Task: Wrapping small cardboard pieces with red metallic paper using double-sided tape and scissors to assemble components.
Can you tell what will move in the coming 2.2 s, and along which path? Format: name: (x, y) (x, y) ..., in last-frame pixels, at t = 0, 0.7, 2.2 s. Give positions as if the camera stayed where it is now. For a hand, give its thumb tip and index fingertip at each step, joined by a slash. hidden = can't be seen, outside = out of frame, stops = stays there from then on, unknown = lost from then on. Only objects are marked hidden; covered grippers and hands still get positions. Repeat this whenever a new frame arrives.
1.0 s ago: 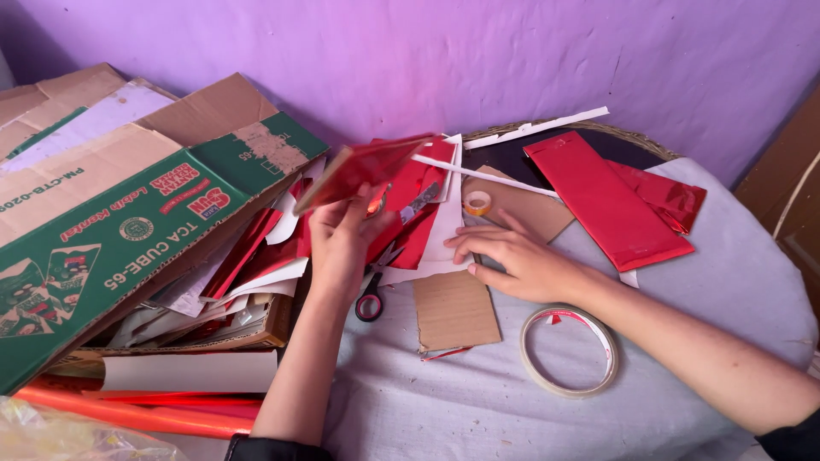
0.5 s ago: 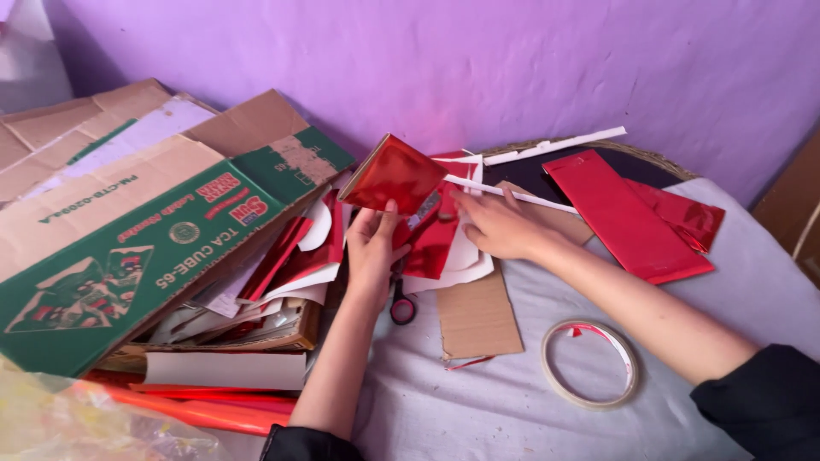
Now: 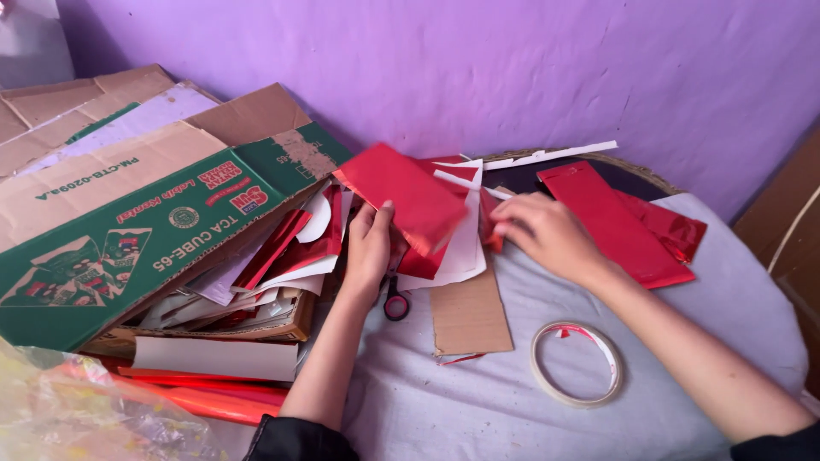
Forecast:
small cardboard piece wrapped in red metallic paper: (404, 196) (491, 297) (491, 297)
red metallic paper strip with white backing: (489, 223) (508, 236) (478, 332)
left hand: (385, 202)/(398, 213) (462, 246)/(462, 226) (472, 237)/(482, 207)
right hand: (497, 232)/(499, 224) (523, 214)/(522, 212) (501, 237)/(487, 234)

